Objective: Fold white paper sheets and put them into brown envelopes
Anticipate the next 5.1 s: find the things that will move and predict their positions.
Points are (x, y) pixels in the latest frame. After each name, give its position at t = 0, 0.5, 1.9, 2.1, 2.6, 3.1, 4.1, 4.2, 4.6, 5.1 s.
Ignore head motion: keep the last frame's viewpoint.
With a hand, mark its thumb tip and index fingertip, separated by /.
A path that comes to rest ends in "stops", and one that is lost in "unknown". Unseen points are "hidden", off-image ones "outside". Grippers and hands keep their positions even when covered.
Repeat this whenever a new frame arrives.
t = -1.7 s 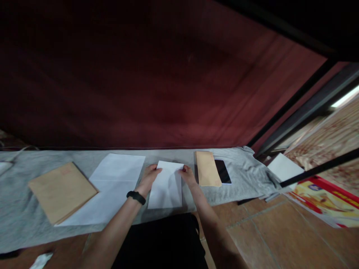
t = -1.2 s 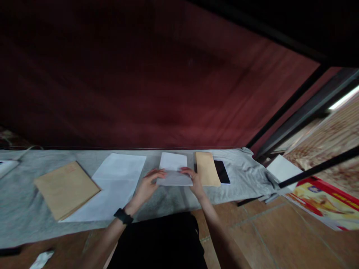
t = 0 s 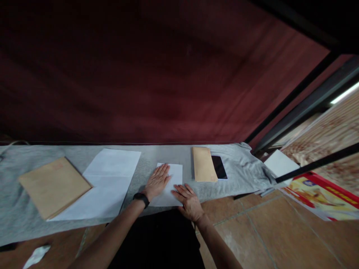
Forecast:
left hand: (169, 178)/(170, 168) (155, 204)/(162, 189) (152, 203)/(162, 189) (152, 203)/(162, 190) (154, 203)/(162, 190) (157, 206)/(162, 191) (153, 191)/(155, 179) (153, 199)/(157, 186) (163, 197)/(163, 183) (163, 208)/(163, 188)
right hand: (177, 208)/(171, 193) (180, 205)/(173, 191) (174, 170)/(176, 162) (172, 172)/(173, 163) (159, 173)/(158, 165) (173, 183)/(173, 173) (175, 186)/(174, 175) (175, 186)/(174, 176) (173, 187)/(172, 177) (174, 197)/(173, 186)

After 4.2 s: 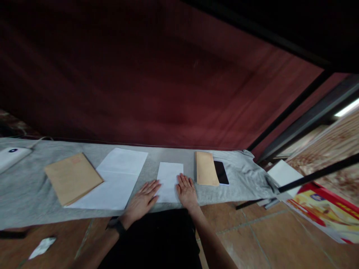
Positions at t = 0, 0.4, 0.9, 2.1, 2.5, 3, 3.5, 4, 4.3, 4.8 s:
left hand: (158, 197)/(162, 185) (167, 195)/(168, 183) (166, 206)/(167, 187) (164, 207)/(167, 190) (162, 205)/(162, 189) (173, 185)/(172, 174) (167, 180)/(167, 169) (175, 173)/(176, 165) (166, 172)/(166, 163) (176, 186)/(176, 174)
right hand: (178, 186)/(178, 177) (176, 187)/(176, 178) (177, 197)/(176, 186) (171, 207)/(170, 193) (177, 206)/(176, 192) (174, 200)/(174, 187) (177, 200)/(180, 186) stops

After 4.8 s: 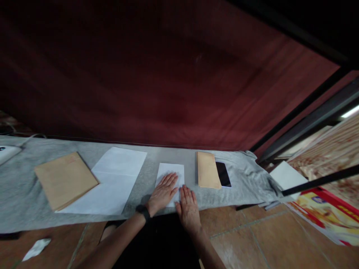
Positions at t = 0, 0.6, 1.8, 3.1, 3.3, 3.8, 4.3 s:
left hand: (175, 189)/(176, 176) (162, 199)/(162, 183) (160, 211)/(162, 195) (157, 208)/(163, 192) (157, 208)/(163, 193) (157, 206)/(162, 194) (150, 208)/(161, 201)
right hand: (177, 204)/(180, 189) (177, 203)/(180, 190) (180, 210)/(179, 195) (182, 208)/(178, 195) (182, 208)/(178, 195) (185, 203)/(178, 195) (187, 206)/(178, 197)

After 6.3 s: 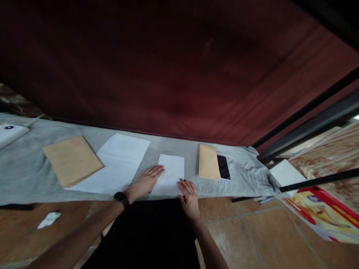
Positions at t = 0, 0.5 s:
left hand: (155, 179)/(165, 172) (152, 197)/(165, 188)

